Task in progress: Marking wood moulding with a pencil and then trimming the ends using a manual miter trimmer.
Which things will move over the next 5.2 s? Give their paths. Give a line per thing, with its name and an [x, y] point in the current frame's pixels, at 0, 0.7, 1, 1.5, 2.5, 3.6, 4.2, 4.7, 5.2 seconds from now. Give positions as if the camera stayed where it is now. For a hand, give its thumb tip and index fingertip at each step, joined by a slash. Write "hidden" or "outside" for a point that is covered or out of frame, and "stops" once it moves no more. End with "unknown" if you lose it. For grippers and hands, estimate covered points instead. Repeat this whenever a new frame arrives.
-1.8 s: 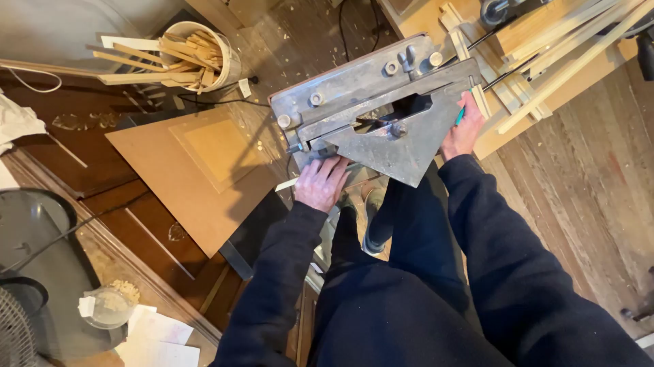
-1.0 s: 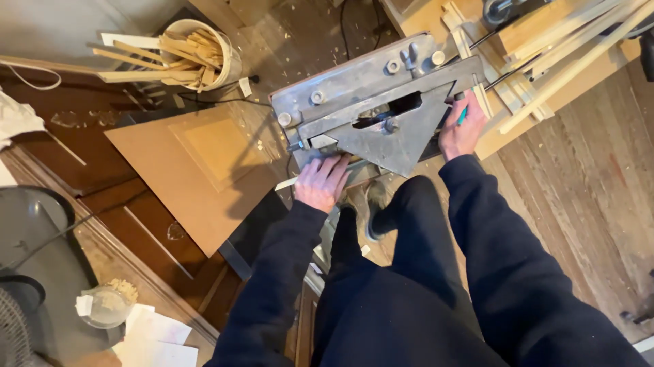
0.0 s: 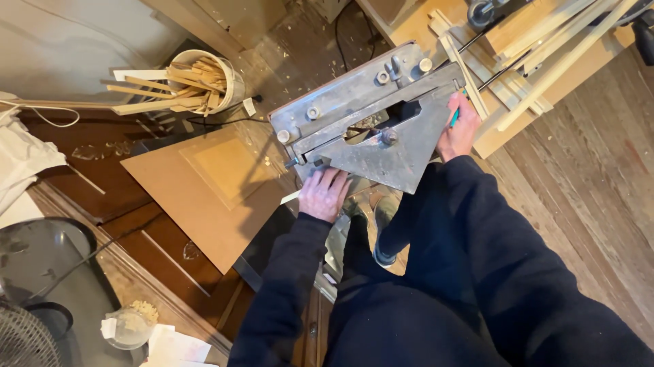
teal pencil: [455, 117] [455, 119] [453, 119] [451, 115] [462, 130] [453, 146] [479, 93] [559, 307] [500, 184]
short wood moulding piece: [292, 196] [341, 177] [344, 175] [346, 175] [302, 257] [341, 274] [402, 257] [454, 225] [409, 166]
short wood moulding piece: [464, 77] [464, 77] [464, 77] [464, 77] [464, 77] [464, 77] [461, 61] [475, 250] [423, 153]
left hand: [348, 182]/[345, 172] [346, 182]/[347, 166] [347, 181]/[347, 165] [346, 180]/[343, 164] [332, 262]/[342, 246] [363, 271]/[362, 257] [411, 279]/[399, 243] [462, 242]/[470, 182] [420, 185]/[408, 115]
right hand: [454, 95]/[452, 106] [454, 100]/[449, 109] [452, 97]/[442, 106] [451, 94]/[445, 101] [454, 109]/[457, 102] [436, 142]/[434, 139] [460, 89]/[470, 78] [506, 293]/[495, 303] [424, 204]/[445, 178]

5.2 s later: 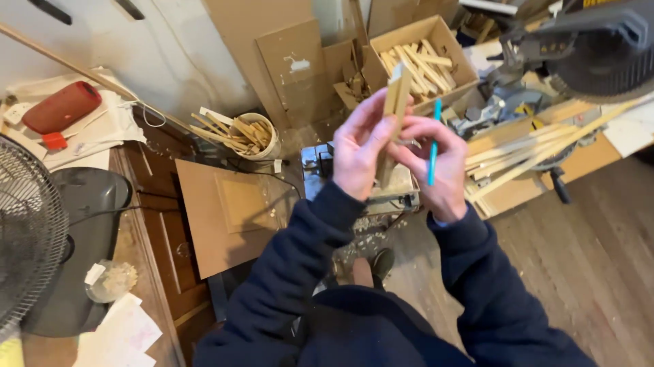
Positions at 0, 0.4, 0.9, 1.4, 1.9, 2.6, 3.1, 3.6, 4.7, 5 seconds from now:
teal pencil: [434, 142] [432, 140] [437, 146] [513, 130] [499, 58] [562, 197] [556, 174] [576, 234] [578, 317] [526, 303]
short wood moulding piece: [388, 117] [398, 110] [385, 110] [480, 106] [476, 50] hidden hidden hidden hidden hidden
short wood moulding piece: [399, 120] [407, 111] [396, 112] [483, 115] [478, 54] [546, 186] [558, 176] [565, 235] [539, 286] [490, 253]
long wood moulding strip: [562, 146] [562, 146] [562, 146] [562, 146] [562, 146] [573, 145] [652, 138] [616, 226] [471, 301] [469, 325]
left hand: [391, 121]/[392, 90] [396, 132]/[397, 102] [388, 129]/[396, 101] [404, 189]/[406, 152] [437, 240]/[440, 226] [472, 205]/[462, 177] [490, 204]/[489, 189] [526, 210]/[523, 185] [441, 216]/[457, 223] [437, 220]/[451, 223]
right hand: [394, 148]/[407, 133] [395, 144]/[407, 125] [392, 146]/[405, 122] [476, 125]/[486, 110] [472, 61]/[482, 44] [544, 200]/[549, 190] [551, 182]/[541, 169] [546, 241]/[541, 220] [523, 298]/[533, 289] [468, 297]/[506, 312]

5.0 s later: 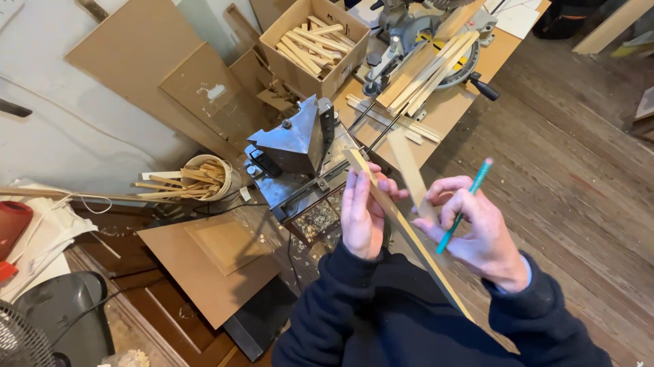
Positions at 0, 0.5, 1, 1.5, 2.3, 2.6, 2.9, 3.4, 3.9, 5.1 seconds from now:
teal pencil: [464, 206] [439, 222] [426, 236] [440, 268] [454, 288] [454, 288] [452, 284] [446, 251] [454, 250] [431, 238]
short wood moulding piece: [413, 178] [387, 193] [374, 215] [377, 245] [381, 273] [383, 274] [381, 270] [391, 252] [392, 245] [304, 227]
long wood moulding strip: [419, 247] [372, 200] [361, 217] [368, 240] [370, 262] [372, 263] [368, 258] [375, 238] [376, 229] [416, 230]
left hand: [362, 174]/[377, 171] [356, 186]/[371, 176] [348, 203]/[367, 199] [361, 238]/[378, 236] [372, 264]/[391, 261] [380, 283]/[392, 259] [402, 286]/[396, 248] [399, 265]/[404, 223] [397, 263]/[397, 218] [251, 228]/[273, 209]
right hand: [420, 227]/[451, 222] [394, 228]/[408, 211] [381, 238]/[396, 223] [387, 263]/[405, 253] [398, 281]/[418, 274] [396, 281]/[417, 271] [395, 279]/[414, 268] [394, 269]/[391, 226] [395, 256]/[396, 227] [390, 247]/[389, 221]

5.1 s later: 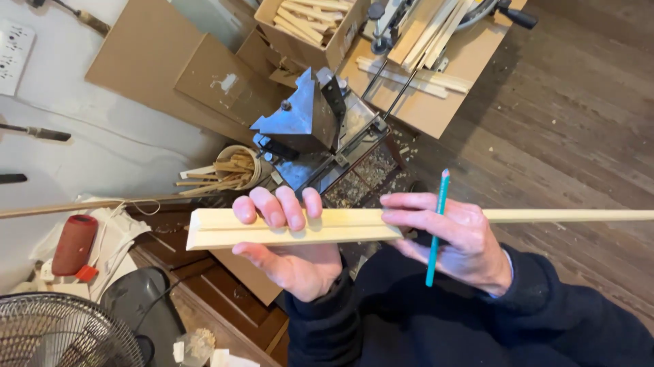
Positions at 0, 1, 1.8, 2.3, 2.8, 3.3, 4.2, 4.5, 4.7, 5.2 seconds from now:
teal pencil: [437, 228] [434, 215] [432, 201] [486, 230] [441, 224] [434, 230] [572, 171] [572, 154] [584, 138] [584, 128]
short wood moulding piece: [294, 236] [288, 243] [285, 225] [285, 215] [267, 215] [269, 218] [326, 147] [384, 98] [388, 116] [392, 98]
long wood moulding strip: [424, 216] [429, 212] [464, 188] [426, 186] [406, 184] [404, 194] [473, 154] [532, 141] [527, 115] [486, 89]
left hand: [233, 251]/[259, 223] [227, 260]/[246, 231] [370, 210]/[361, 182] [353, 201]/[345, 176] [338, 205]/[330, 174] [340, 212]/[334, 179] [409, 144]/[400, 113] [418, 99]/[414, 86] [410, 118]/[409, 117] [409, 110]/[400, 118]
right hand: [395, 240]/[389, 216] [395, 240]/[386, 221] [395, 220]/[387, 203] [447, 201]/[424, 187] [408, 208]/[399, 199] [402, 216]/[393, 206] [539, 176]/[537, 164] [542, 150]/[548, 144] [558, 132]/[561, 130] [559, 124]/[557, 129]

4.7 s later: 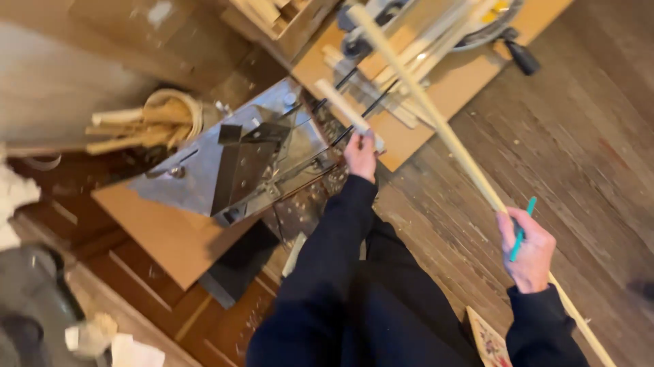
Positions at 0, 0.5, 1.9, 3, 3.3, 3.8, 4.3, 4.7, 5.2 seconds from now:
teal pencil: [522, 229] [527, 215] [587, 204] [364, 118] [346, 115] [364, 134] [325, 168] [299, 154] [333, 176]
short wood moulding piece: [349, 115] [354, 97] [327, 84] stops
long wood moulding strip: [480, 183] [451, 134] [496, 164] [313, 144] [315, 133] [341, 111] [327, 110] [330, 116] [323, 122]
left hand: [369, 131]/[369, 128] [369, 123]/[358, 128] [305, 233]/[292, 220] [212, 213]/[208, 198] [222, 212]/[220, 187] [230, 201]/[222, 186] [223, 195]/[220, 184] [228, 194]/[223, 187] [229, 198]/[221, 188]
right hand: [501, 215]/[505, 211] [506, 202]/[503, 204] [567, 205]/[559, 205] [345, 137]/[358, 124] [328, 133]/[344, 123] [354, 141]/[363, 130] [319, 155]/[313, 144] [288, 161]/[285, 152] [329, 161]/[321, 150]

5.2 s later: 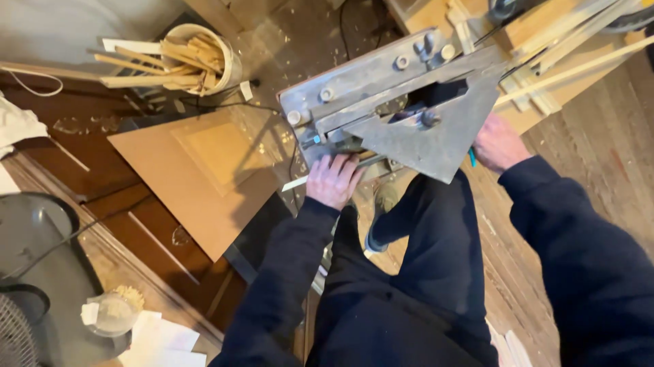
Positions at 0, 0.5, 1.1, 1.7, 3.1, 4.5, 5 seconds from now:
teal pencil: [471, 157] [468, 158] [465, 159] [456, 142] [564, 122] [482, 111] [499, 94]
long wood moulding strip: [516, 94] [507, 100] [510, 98] [520, 101] [586, 87] [549, 62] [549, 62]
left hand: [361, 169]/[355, 157] [363, 168]/[358, 156] [361, 170]/[355, 159] [358, 173]/[351, 163] [360, 168]/[353, 161] [362, 172]/[359, 161] [342, 182]/[347, 167]
right hand: [468, 140]/[461, 125] [451, 142]/[450, 131] [452, 147]/[449, 137] [441, 136]/[439, 124] [558, 123]/[552, 114] [458, 102]/[467, 110] [492, 95]/[480, 101]

